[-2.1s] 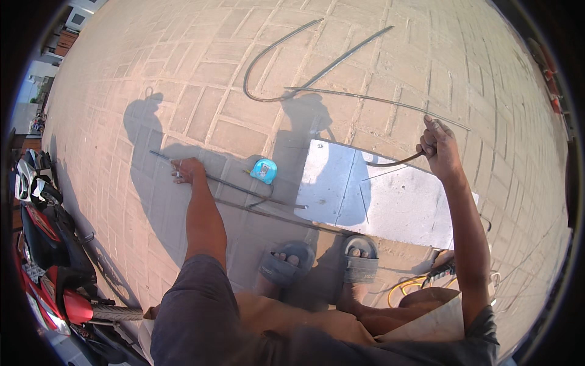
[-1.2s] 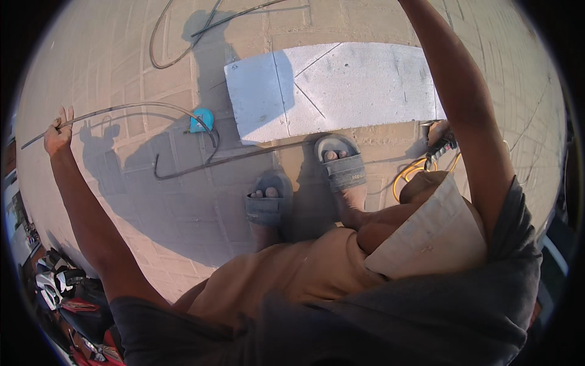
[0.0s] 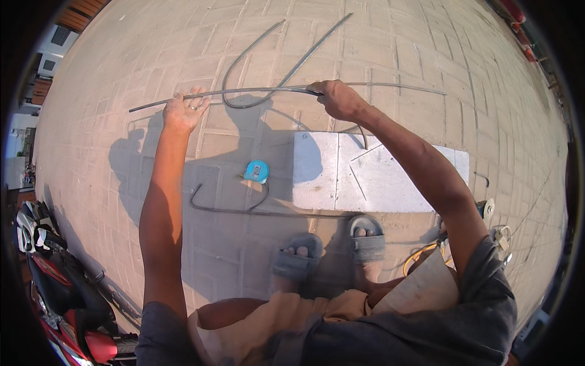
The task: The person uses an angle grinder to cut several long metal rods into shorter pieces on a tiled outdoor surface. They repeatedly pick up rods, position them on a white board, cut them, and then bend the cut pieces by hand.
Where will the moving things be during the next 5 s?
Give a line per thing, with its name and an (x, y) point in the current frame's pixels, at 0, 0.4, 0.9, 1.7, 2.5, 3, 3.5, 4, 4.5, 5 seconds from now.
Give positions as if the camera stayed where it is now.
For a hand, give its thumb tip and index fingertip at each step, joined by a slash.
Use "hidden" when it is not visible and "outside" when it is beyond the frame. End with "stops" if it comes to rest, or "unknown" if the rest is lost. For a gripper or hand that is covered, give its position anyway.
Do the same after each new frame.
long curved metal rod: (274, 89) (314, 89) (354, 101) stops
straight metal rod: (370, 84) (370, 84) (370, 84) hidden (424, 39) (281, 36) (408, 161) (367, 170) (355, 168) (311, 116)
metal rod with hooked end: (274, 214) (274, 214) (274, 214) (293, 215) (305, 180) (359, 175) (359, 172) (359, 172) (344, 171) (294, 123)
left hand: (179, 96)/(184, 91) (247, 107)/(256, 107) (256, 104)/(256, 107) (273, 219)/(275, 211) (345, 194)/(348, 187) (397, 177)/(398, 172) (255, 194)/(240, 199) (246, 186)/(241, 192) (229, 171)/(225, 177) (176, 120)/(176, 129)
right hand: (326, 98)/(311, 88) (364, 83)/(354, 81) (384, 83)/(383, 83) (401, 64)/(397, 61) (459, 54)/(454, 45) (455, 58)/(451, 56) (412, 163)/(411, 158) (377, 174)/(376, 168) (375, 172)/(379, 167) (323, 123)/(321, 117)

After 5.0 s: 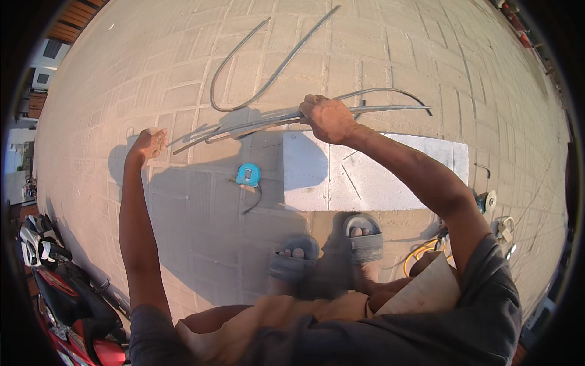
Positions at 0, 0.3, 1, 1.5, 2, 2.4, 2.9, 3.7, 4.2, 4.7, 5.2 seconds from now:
straight metal rod: (297, 115) (275, 128) (378, 141) (360, 120) (359, 191) (363, 188) (359, 186) (355, 175) stops
metal rod with hooked end: (283, 123) (265, 140) (294, 123) stops
U-shaped metal rod: (233, 109) (233, 109) (238, 107) (219, 77) (249, 153) (265, 173) (259, 175) (262, 171) stops
left hand: (164, 130)/(165, 138) (174, 110)/(173, 115) (264, 95)/(257, 90) (242, 55)/(236, 60) (277, 160)/(279, 149) (293, 185)/(297, 172) (269, 204)/(264, 197) (220, 153)/(216, 150) (251, 160)/(253, 157) stops
right hand: (311, 122)/(309, 116) (284, 125)/(279, 123) (390, 133)/(388, 127) (386, 117)/(379, 108) (367, 202)/(359, 190) (384, 190)/(381, 186) (370, 189)/(367, 187) (379, 178)/(376, 173) stops

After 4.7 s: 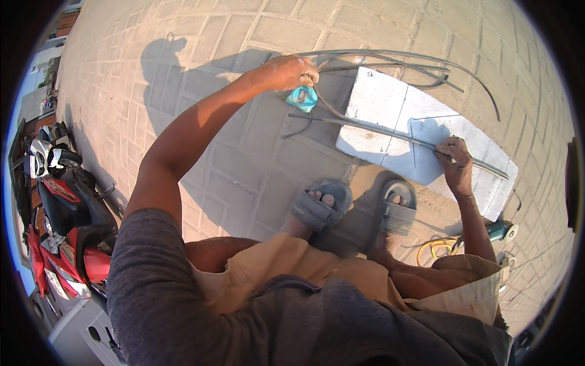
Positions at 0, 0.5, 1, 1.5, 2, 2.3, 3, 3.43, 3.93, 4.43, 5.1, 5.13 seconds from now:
straight metal rod: (409, 138) (409, 138) (431, 81) (464, 62) stops
U-shaped metal rod: (320, 97) (320, 97) (319, 96) (308, 106) (322, 142) (380, 167) (474, 162) (474, 157) (475, 157) (485, 167) stops
teal angle grinder: (497, 231) (497, 231) (497, 231) (497, 231) (497, 231) (497, 231) (497, 231) (496, 235) (496, 235) (529, 233) (530, 199) (529, 199)
left hand: (312, 84)/(313, 80) (311, 86)/(313, 81) (310, 87)/(314, 82) (303, 94)/(304, 91) (307, 130)/(311, 130) (375, 163)/(376, 161) (474, 172)/(469, 169) (476, 169)/(478, 165) (477, 169)/(479, 163) (481, 243)/(489, 215) (478, 219)/(484, 189) (477, 219)/(483, 189)
right hand: (439, 154)/(438, 148) (439, 154)/(439, 147) (472, 125)/(474, 119) (444, 90)/(452, 90) (452, 166)/(447, 170) (481, 147)/(485, 147) (510, 215)/(512, 230) (475, 223)/(471, 231) (484, 220)/(481, 226) (507, 216)/(505, 219) (506, 189)/(503, 182) (505, 188)/(502, 181)

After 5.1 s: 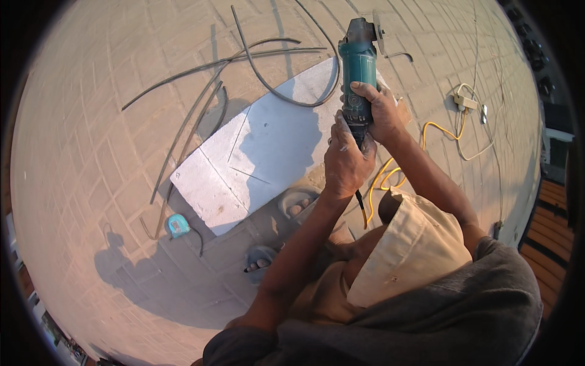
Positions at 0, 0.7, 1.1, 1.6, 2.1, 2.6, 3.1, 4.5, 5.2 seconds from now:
U-shaped metal rod: (313, 105) (313, 105) (313, 105) (300, 107) (303, 106) (312, 104) stops
teal angle grinder: (359, 73) (348, 62) (364, 67) (361, 112) (353, 117) (358, 122) (360, 123) (370, 131) (369, 130)
left hand: (368, 137)/(342, 114) (357, 124)/(332, 108) (305, 91)/(273, 84) (242, 40)/(245, 52) (241, 28)/(247, 41) (252, 16)/(256, 34) (258, 13)/(257, 29) stops
right hand: (355, 85)/(351, 81) (339, 78)/(343, 76) (368, 94)/(360, 78) (335, 154)/(329, 133) (329, 154)/(328, 135) (330, 154)/(328, 135) (333, 158)/(331, 139) (341, 163)/(337, 148) (340, 162)/(336, 147)

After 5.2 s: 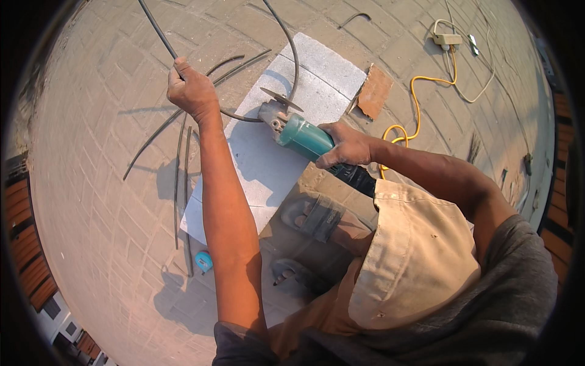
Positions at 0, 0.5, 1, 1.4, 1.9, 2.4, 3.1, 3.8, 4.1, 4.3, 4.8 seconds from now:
U-shaped metal rod: (276, 116) (276, 116) (276, 115) (275, 116) (275, 116) (276, 116) (277, 117) (241, 125) stops
teal angle grinder: (311, 140) (310, 139) (306, 137) (308, 138) (310, 140) (311, 139) (336, 42) (308, 28) (308, 28) (305, 29) (305, 34)
left hand: (179, 57)/(189, 68) (180, 54)/(190, 64) (180, 54)/(194, 67) (179, 56)/(189, 64) (180, 56)/(192, 66) (181, 56)/(191, 66) (189, 79)/(201, 85) (318, 99)/(274, 80) (311, 95)/(275, 82) (305, 95)/(270, 82) (306, 101)/(273, 87)
right hand: (320, 164)/(317, 146) (319, 164)/(316, 145) (316, 162)/(313, 143) (318, 165)/(314, 144) (319, 164)/(315, 146) (319, 162)/(317, 146) (330, 46)/(317, 45) (285, 33)/(296, 36) (286, 33)/(296, 34) (283, 35)/(293, 36) (284, 43)/(294, 43)

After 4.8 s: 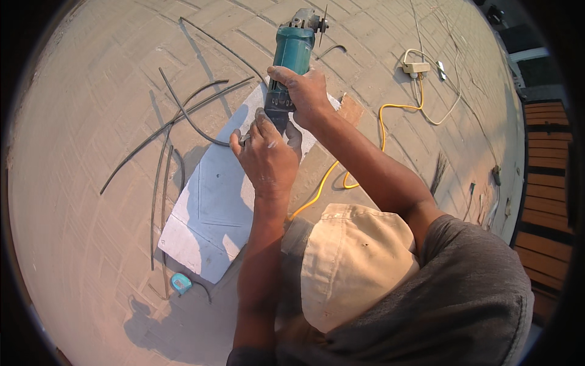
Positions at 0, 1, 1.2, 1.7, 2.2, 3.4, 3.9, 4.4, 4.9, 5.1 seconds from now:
U-shaped metal rod: (227, 145) (252, 145) (254, 144) (254, 146) (259, 164) (257, 156) (215, 213) (163, 307) (193, 324) (193, 320)
cut metal rod piece: hidden hidden hidden hidden hidden hidden hidden (147, 67) (175, 120) (177, 116)
teal angle grinder: (291, 64) (361, 122) stops
left hand: (288, 125)/(259, 111) (181, 95)/(187, 108) (178, 92)/(186, 97) (161, 97)/(171, 97) (187, 96)/(207, 92) (123, 255)/(146, 267) (86, 241)/(113, 257) (94, 336)/(111, 348) outside (166, 365)/outside
right hand: (272, 71)/(280, 72) (352, 136)/(369, 130) (351, 136)/(368, 128) (282, 41)/(304, 22) outside outside outside (132, 87)/(134, 83) (175, 123)/(167, 124) (180, 114)/(172, 119)

